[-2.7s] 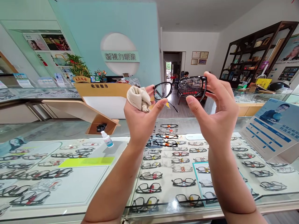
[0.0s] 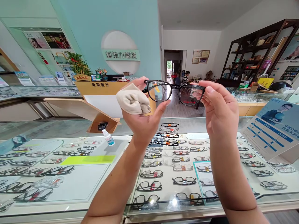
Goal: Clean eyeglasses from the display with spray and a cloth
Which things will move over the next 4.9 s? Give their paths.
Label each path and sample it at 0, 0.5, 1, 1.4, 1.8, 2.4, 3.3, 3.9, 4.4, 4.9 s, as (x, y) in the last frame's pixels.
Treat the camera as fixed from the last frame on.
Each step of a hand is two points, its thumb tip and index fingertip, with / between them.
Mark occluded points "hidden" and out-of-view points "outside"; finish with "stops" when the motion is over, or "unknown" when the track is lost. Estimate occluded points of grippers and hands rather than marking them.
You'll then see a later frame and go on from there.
black eyeglasses with yellow tag: (175, 93) (175, 92) (174, 93) (176, 93) (177, 91) (175, 108) (160, 149) (162, 149) (169, 150) (169, 150)
beige cleaning cloth: (133, 101) (132, 99) (131, 98) (139, 95) (163, 112) (157, 115) (155, 131) (158, 133) (153, 133) (154, 134)
right hand: (206, 89)/(194, 81) (208, 90)/(197, 85) (203, 91)/(194, 90) (203, 90)/(194, 93) (177, 108)/(175, 103) (179, 115)/(177, 116) (167, 153)/(168, 152) (169, 151)/(169, 153) (179, 141)/(180, 143) (180, 139)/(181, 140)

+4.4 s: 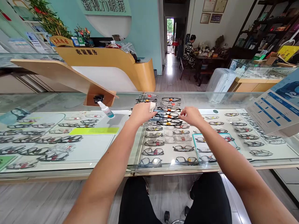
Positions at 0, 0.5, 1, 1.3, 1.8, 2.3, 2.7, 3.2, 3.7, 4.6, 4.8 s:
beige cleaning cloth: (152, 107) (154, 108) (158, 104) (161, 106) (157, 102) (158, 103) (157, 103) (162, 105) (160, 104) (167, 109) (160, 101)
black eyeglasses with orange tag: (169, 116) (170, 114) (171, 103) (170, 108) (173, 102) (174, 102) (172, 101) (178, 102) (176, 102) (183, 101) (190, 100)
left hand: (155, 113)/(151, 113) (155, 114)/(152, 113) (168, 109)/(166, 105) (173, 114)/(169, 112) (173, 107)/(166, 105) (173, 112)/(168, 104) (172, 109)/(166, 103) (174, 112)/(169, 106) (173, 109)/(168, 105) (178, 117)/(173, 103) (163, 106)/(165, 100)
right hand: (179, 116)/(181, 118) (181, 114)/(181, 115) (184, 102)/(185, 103) (183, 102)/(185, 104) (171, 112)/(176, 114) (174, 109)/(177, 113) (183, 100)/(183, 103) (180, 103)/(192, 91) (182, 111)/(186, 90) (171, 110)/(167, 112) (177, 104)/(174, 109)

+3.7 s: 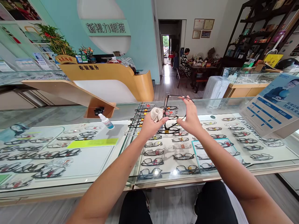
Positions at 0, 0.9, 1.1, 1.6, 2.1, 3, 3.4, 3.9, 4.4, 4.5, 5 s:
beige cleaning cloth: (156, 114) (162, 118) (156, 112) (142, 120) (138, 122) stops
black eyeglasses with orange tag: (170, 112) (174, 113) (179, 111) (182, 109) (181, 109) (181, 110) (181, 109) (180, 110) (170, 117) (169, 119) (174, 113)
small white spray bottle: (107, 122) (107, 122) (107, 122) (107, 122) (107, 122) (103, 119) (97, 110) (148, 110) (156, 118) (158, 123) (159, 123)
left hand: (170, 117)/(165, 114) (175, 125)/(170, 112) (160, 115)/(162, 110) (140, 115)/(138, 117) (138, 117)/(136, 114) (116, 111)/(110, 110) (109, 101)/(106, 100) (155, 108)/(154, 109) (157, 108)/(160, 121) (162, 112)/(160, 122) (165, 117)/(160, 124)
right hand: (179, 119)/(182, 99) (168, 118)/(165, 121) (174, 112)/(171, 118) (177, 110)/(175, 115) (177, 110)/(177, 117) (177, 111)/(175, 115) (178, 110)/(175, 114) (176, 111)/(173, 116) (169, 119)/(164, 124) (168, 121)/(163, 126) (174, 113)/(167, 117)

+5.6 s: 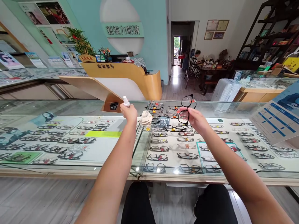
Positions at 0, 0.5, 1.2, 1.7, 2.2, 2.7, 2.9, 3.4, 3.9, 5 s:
beige cleaning cloth: (146, 118) (146, 118) (146, 118) (145, 112) (169, 117) (169, 118) (170, 119) (173, 118) (178, 122) (178, 125)
small white spray bottle: (127, 104) (123, 110) (127, 113) stops
left hand: (132, 105)/(129, 103) (129, 111)/(125, 110) (141, 106)/(139, 105) (145, 106)/(142, 109) (171, 111)/(163, 111) (174, 116)/(168, 113) (172, 113)/(165, 114) (176, 112)/(167, 116) (177, 114)/(177, 120) (184, 123)/(181, 116)
right hand: (187, 108)/(180, 110) (186, 109)/(180, 111) (186, 109)/(180, 111) (186, 109)/(180, 111) (186, 109)/(178, 111) (184, 111)/(177, 112) (184, 110)/(178, 113) (187, 108)/(180, 110) (186, 108)/(179, 109) (183, 112)/(175, 113)

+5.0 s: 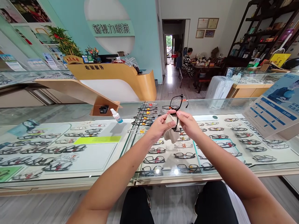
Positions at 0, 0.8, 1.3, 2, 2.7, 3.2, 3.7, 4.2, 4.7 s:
beige cleaning cloth: (171, 126) (170, 126) (168, 121) (174, 124) (167, 124) (165, 119) (165, 119) (165, 122) (161, 121)
black eyeglasses with orange tag: (176, 111) (174, 112) (174, 112) (175, 109) (174, 112) (177, 112) (174, 119) (173, 121) (169, 125)
left hand: (178, 124)/(175, 116) (178, 122)/(173, 120) (177, 120)/(174, 115) (179, 123)/(177, 122) (172, 115)/(174, 118) (161, 107)/(167, 110) (169, 115)/(166, 115) (165, 109)/(164, 117) (168, 112)/(164, 117)
right hand: (176, 112)/(168, 113) (175, 114)/(169, 119) (175, 114)/(171, 123) (178, 110)/(172, 114) (175, 113)/(169, 120) (178, 111)/(172, 117) (173, 117)/(171, 125) (172, 118)/(170, 127) (167, 125)/(164, 134)

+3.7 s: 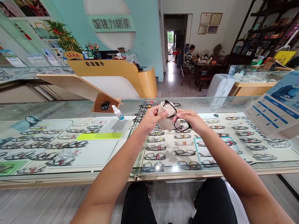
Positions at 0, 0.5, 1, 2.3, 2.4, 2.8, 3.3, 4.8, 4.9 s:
beige cleaning cloth: (166, 116) (166, 119) (162, 118) (165, 109) (166, 108) (162, 106) (165, 110) hidden hidden
black eyeglasses with orange tag: (176, 116) (175, 118) (170, 122) (178, 112) (173, 116) (174, 117) (182, 110) (196, 100) (195, 99)
left hand: (171, 112)/(168, 112) (167, 106)/(165, 114) (170, 109)/(165, 114) (154, 100)/(168, 97) (156, 101)/(169, 97) (151, 99)/(164, 95) (154, 102)/(163, 95) (171, 127)/(171, 128) (171, 128)/(171, 128)
right hand: (175, 114)/(172, 122) (174, 115)/(172, 124) (169, 122)/(166, 131) (172, 116)/(173, 119) (170, 119)/(172, 121) (170, 122)/(173, 123) (176, 113)/(175, 113) (194, 98)/(186, 100) (194, 98)/(186, 101)

